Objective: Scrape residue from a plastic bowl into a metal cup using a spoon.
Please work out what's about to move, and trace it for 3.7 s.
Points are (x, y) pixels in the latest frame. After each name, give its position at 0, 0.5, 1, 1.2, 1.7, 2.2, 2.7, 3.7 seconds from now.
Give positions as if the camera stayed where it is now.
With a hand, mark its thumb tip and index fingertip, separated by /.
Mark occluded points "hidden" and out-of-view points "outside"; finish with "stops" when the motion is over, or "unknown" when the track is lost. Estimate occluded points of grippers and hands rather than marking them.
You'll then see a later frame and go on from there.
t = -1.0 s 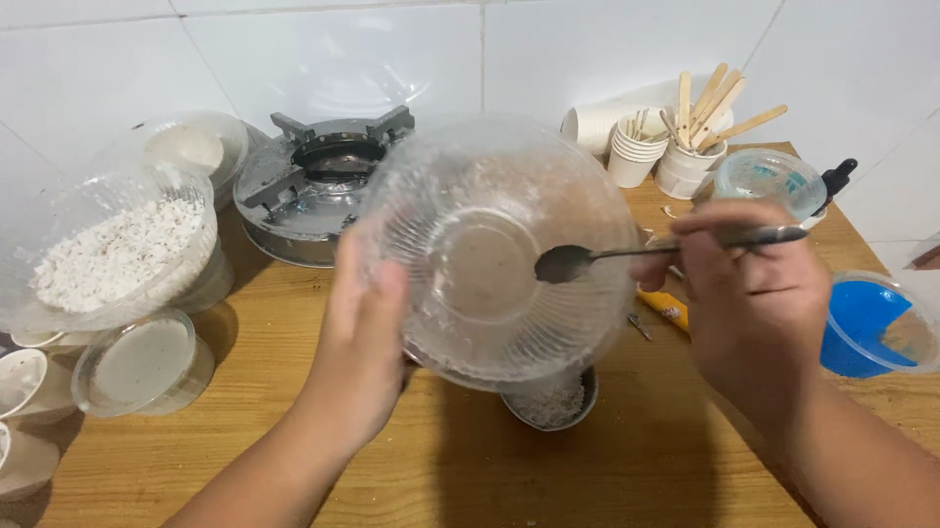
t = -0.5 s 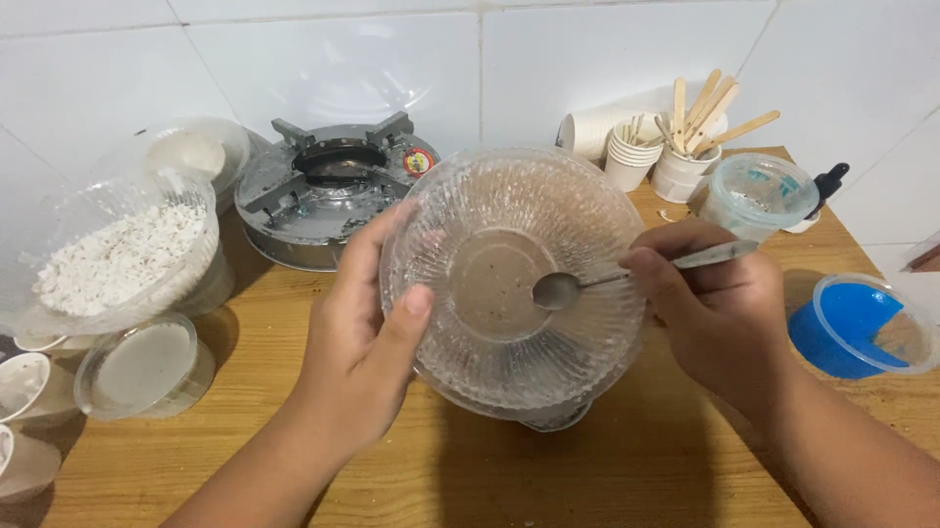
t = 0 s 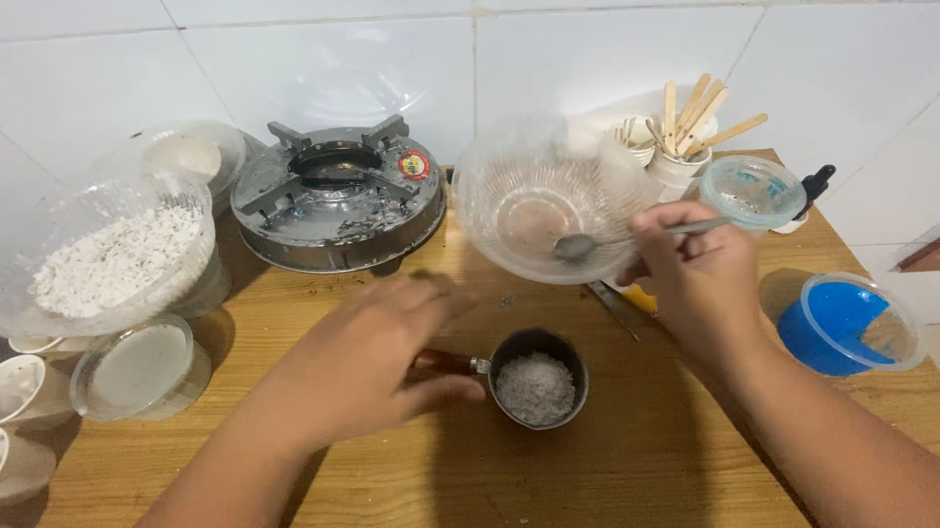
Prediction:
clear ribbed plastic bowl: (552, 202) (514, 189) stops
metal spoon: (634, 236) (569, 224) (532, 197) stops
orange-handled scissors: (604, 295) (604, 295) (604, 295) (592, 294) (564, 291) (511, 282) (484, 259) (488, 349)
left hand: (481, 395)/(475, 301) (483, 388)/(463, 374) (482, 386)/(439, 385) (480, 387)/(443, 380) (473, 384)/(443, 378) (468, 383)/(443, 373) (459, 376)/(442, 359) (458, 379)/(438, 371)
right hand: (638, 219)/(636, 230) (610, 236)/(616, 189) (588, 250)/(593, 255) (554, 240)/(587, 257) (566, 261)/(601, 263) (583, 247)/(581, 248) (561, 171)/(578, 191) (516, 389)/(456, 280)

